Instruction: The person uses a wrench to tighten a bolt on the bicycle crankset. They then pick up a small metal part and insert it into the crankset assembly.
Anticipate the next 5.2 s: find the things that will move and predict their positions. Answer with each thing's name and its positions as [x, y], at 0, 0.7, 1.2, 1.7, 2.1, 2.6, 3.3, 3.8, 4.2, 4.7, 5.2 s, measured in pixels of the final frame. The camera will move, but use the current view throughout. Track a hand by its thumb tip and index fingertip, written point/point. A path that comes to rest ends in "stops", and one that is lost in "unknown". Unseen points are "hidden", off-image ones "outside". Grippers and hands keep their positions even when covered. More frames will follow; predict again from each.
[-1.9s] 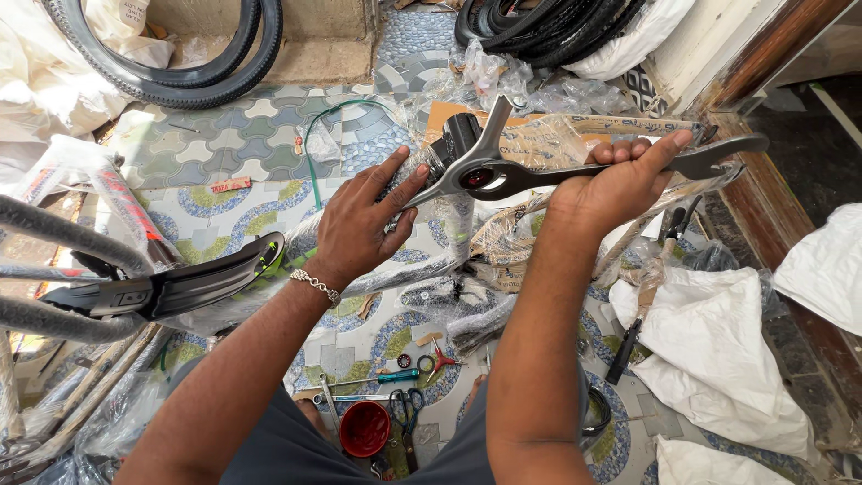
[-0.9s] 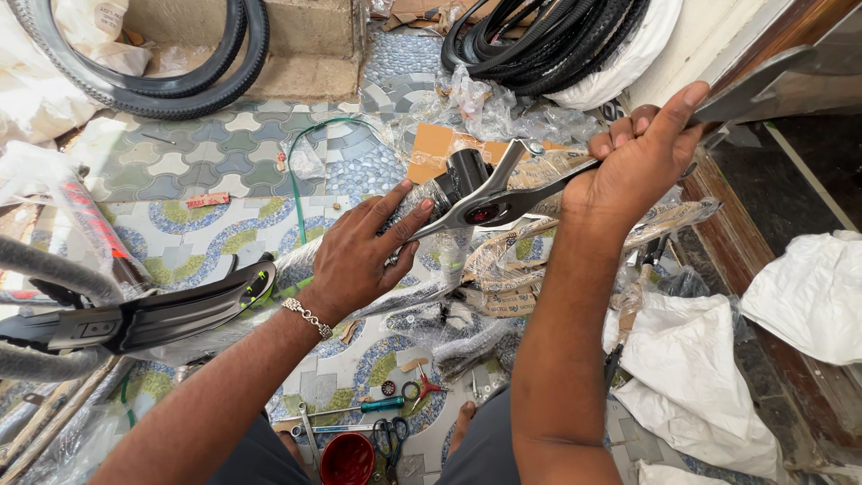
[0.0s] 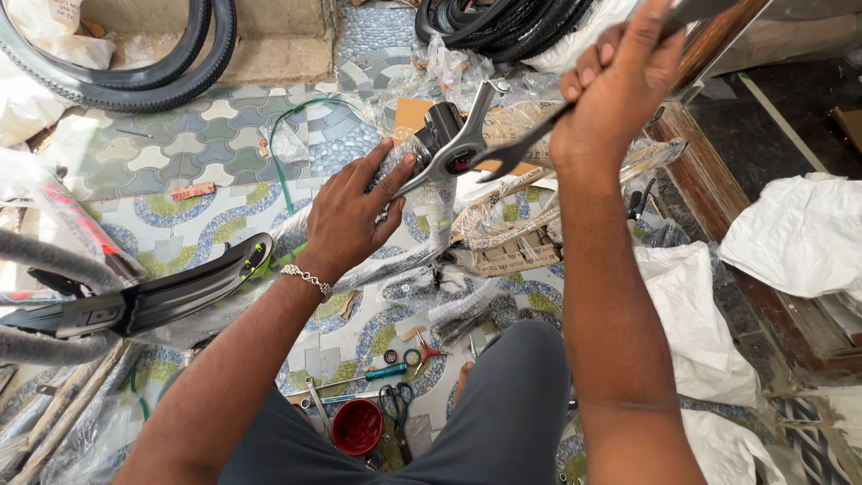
large dark double-ended wrench: [586, 94] [560, 294] [546, 286] [606, 222] [595, 108] [563, 102] [565, 102] [649, 111] [567, 106] [575, 112] [551, 89]
left hand: [400, 206]/[415, 161] [406, 199]/[399, 145] [406, 202]/[409, 150] [415, 211]/[399, 134] [423, 214]/[411, 133] [470, 186]/[449, 96] [462, 181]/[446, 91] [436, 184]/[444, 97] [412, 187]/[446, 97] [424, 185]/[453, 96] [462, 187]/[459, 130]
right hand: [665, 16]/[636, 32] [585, 256]/[571, 272] [599, 247]/[573, 264] [682, 200]/[646, 202] [686, 59]/[651, 61] [647, 54]/[618, 46] [665, 38]/[650, 2] [770, 25]/[742, 64] [664, 50]/[625, 43] [676, 58]/[642, 56] [643, 18]/[613, 16]

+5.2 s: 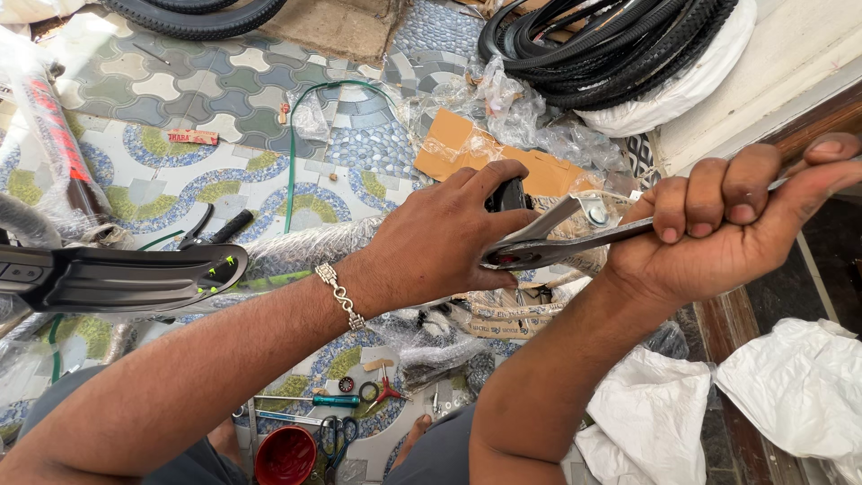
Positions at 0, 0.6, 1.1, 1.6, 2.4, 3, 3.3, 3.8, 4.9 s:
large dark double-ended wrench: [667, 218] [661, 217] [727, 215] [693, 249] [674, 219] [676, 206] [716, 330] [600, 398] outside
left hand: [512, 293]/[531, 223] [508, 284]/[531, 217] [505, 276]/[531, 219] [493, 283]/[525, 222] [487, 271]/[526, 221] [479, 243]/[537, 211] [478, 250]/[528, 217] [425, 266]/[513, 220] [480, 443]/[470, 337]
right hand: [843, 194]/[796, 170] [845, 187]/[795, 159] outside [861, 259]/[819, 223] outside/[812, 157] [856, 162]/[772, 182] outside/[852, 353] [684, 394]/[626, 380] outside

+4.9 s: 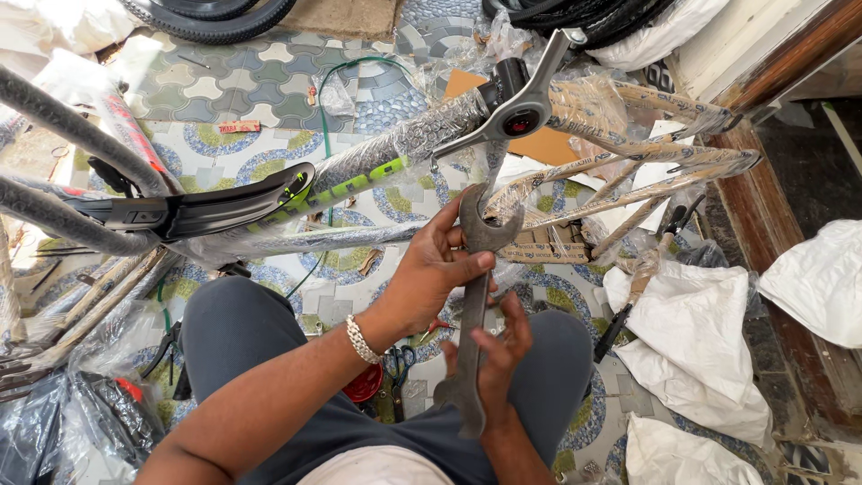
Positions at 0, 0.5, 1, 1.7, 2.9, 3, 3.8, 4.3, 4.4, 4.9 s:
large dark double-ended wrench: [474, 307] [458, 253] [459, 249] [394, 172] [370, 146] [366, 149] [365, 155] [373, 136] [372, 146] [472, 278]
left hand: [487, 258]/[473, 192] [494, 225]/[487, 164] [488, 230]/[495, 173] [455, 149]/[498, 67] [515, 77]/[497, 30] [521, 67]/[549, 12] [569, 59]/[517, 95] [565, 35]/[518, 89] [558, 39]/[519, 88] [526, 22]/[521, 87]
right hand: [442, 347]/[474, 332] [450, 272]/[439, 265] [455, 272]/[429, 278] [382, 160]/[361, 141] [386, 148]/[338, 125] [394, 140]/[338, 152] [399, 160]/[339, 172] [405, 141]/[349, 163] [409, 148]/[350, 172] [491, 271]/[450, 292]

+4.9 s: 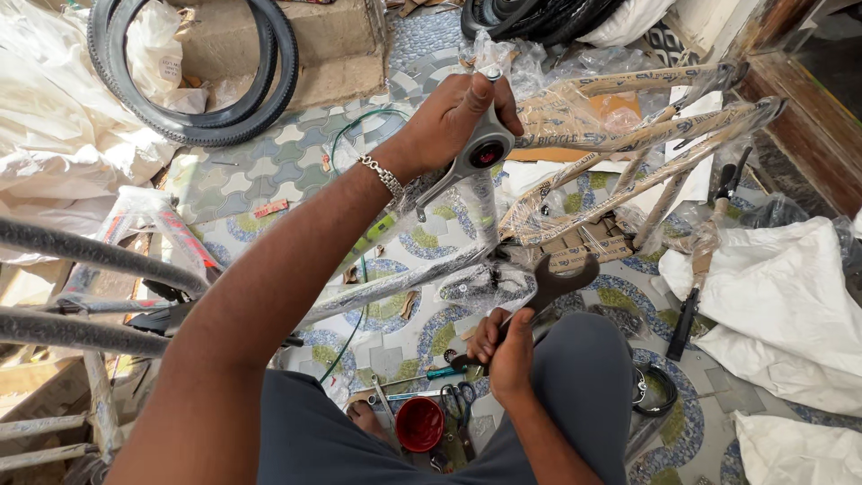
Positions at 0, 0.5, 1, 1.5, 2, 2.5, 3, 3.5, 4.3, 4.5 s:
large dark double-ended wrench: [515, 321] [495, 309] [469, 232] [443, 219] [449, 217] [442, 222] [455, 250] [470, 247] [434, 232] [431, 232]
left hand: [478, 83]/[506, 129] [475, 90]/[500, 128] [444, 181]/[448, 104] [459, 220]/[444, 134] [449, 227]/[454, 155] [442, 217]/[452, 153] [445, 220]/[449, 152] [444, 228]/[439, 139] [470, 168]/[470, 116] [467, 152]/[473, 105]
right hand: [532, 311]/[495, 339] [498, 313]/[478, 328] [459, 240]/[459, 243] [437, 221]/[427, 228] [438, 222]/[428, 227] [455, 222]/[417, 241] [457, 243]/[443, 264] [477, 247]/[463, 271] [448, 229]/[426, 260] [443, 231]/[420, 260]

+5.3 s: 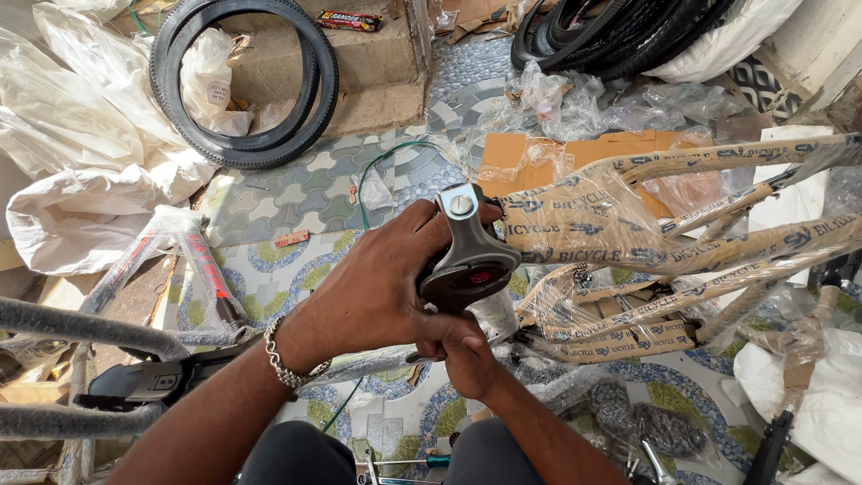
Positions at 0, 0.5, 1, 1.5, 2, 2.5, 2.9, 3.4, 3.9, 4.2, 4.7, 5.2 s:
large dark double-ended wrench: [444, 323] [457, 319] [458, 318] [462, 319] [472, 324] [492, 321] [588, 335] [656, 436] [696, 442] [631, 453] [573, 410] [539, 443]
left hand: [472, 344]/[475, 218] [434, 317]/[439, 185] [422, 312]/[432, 228] [413, 312]/[426, 230] [410, 320]/[425, 235] [407, 313]/[417, 240] [411, 311]/[418, 225] [507, 290]/[473, 192] [488, 290]/[458, 217] [443, 299]/[417, 241] [415, 309]/[404, 305] [462, 452]/[441, 407]
right hand: [457, 333]/[408, 335] [465, 325]/[437, 334] [468, 325]/[441, 338] [473, 326]/[450, 339] [481, 330]/[466, 353] [501, 327]/[497, 348] [596, 341]/[578, 359] [711, 444]/[627, 436] [780, 452]/[679, 445] [610, 428]/[603, 415] [558, 409]/[548, 380] [513, 446]/[529, 428]

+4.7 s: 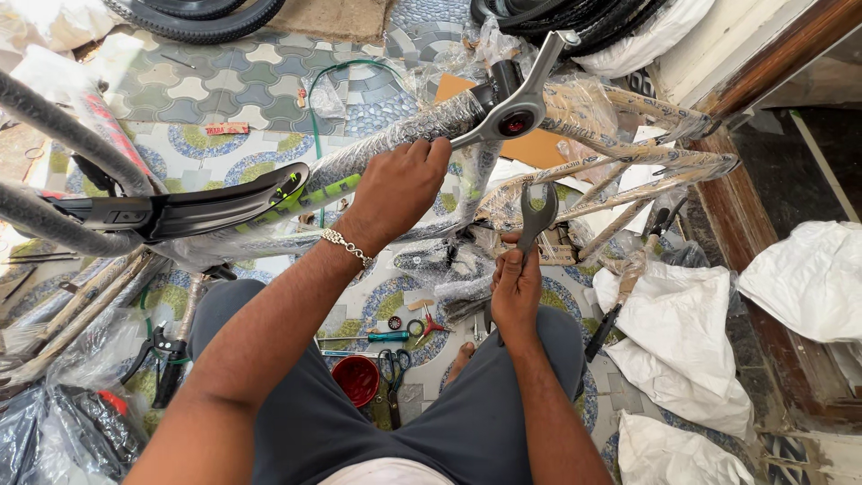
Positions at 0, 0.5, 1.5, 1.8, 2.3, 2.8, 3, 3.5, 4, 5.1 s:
large dark double-ended wrench: [520, 259] [513, 259] [643, 129] [626, 116] [627, 106] [623, 119] [621, 115] [617, 110] [612, 120] [605, 102]
left hand: [436, 169]/[431, 163] [499, 229]/[495, 197] [525, 99]/[526, 95] [514, 140]/[534, 113] [509, 152]/[540, 115] [514, 190]/[541, 120] [529, 177]/[539, 126] [579, 66]/[560, 124] [597, 108]/[557, 138] [577, 94]/[534, 98]
right hand: [513, 255]/[503, 244] [502, 255]/[503, 256] [763, 110]/[686, 136] [736, 89]/[671, 122] [736, 82]/[689, 96] [747, 89]/[688, 110] [745, 81]/[690, 103] [721, 73]/[682, 101] [625, 98]/[641, 126] [679, 71]/[666, 95]

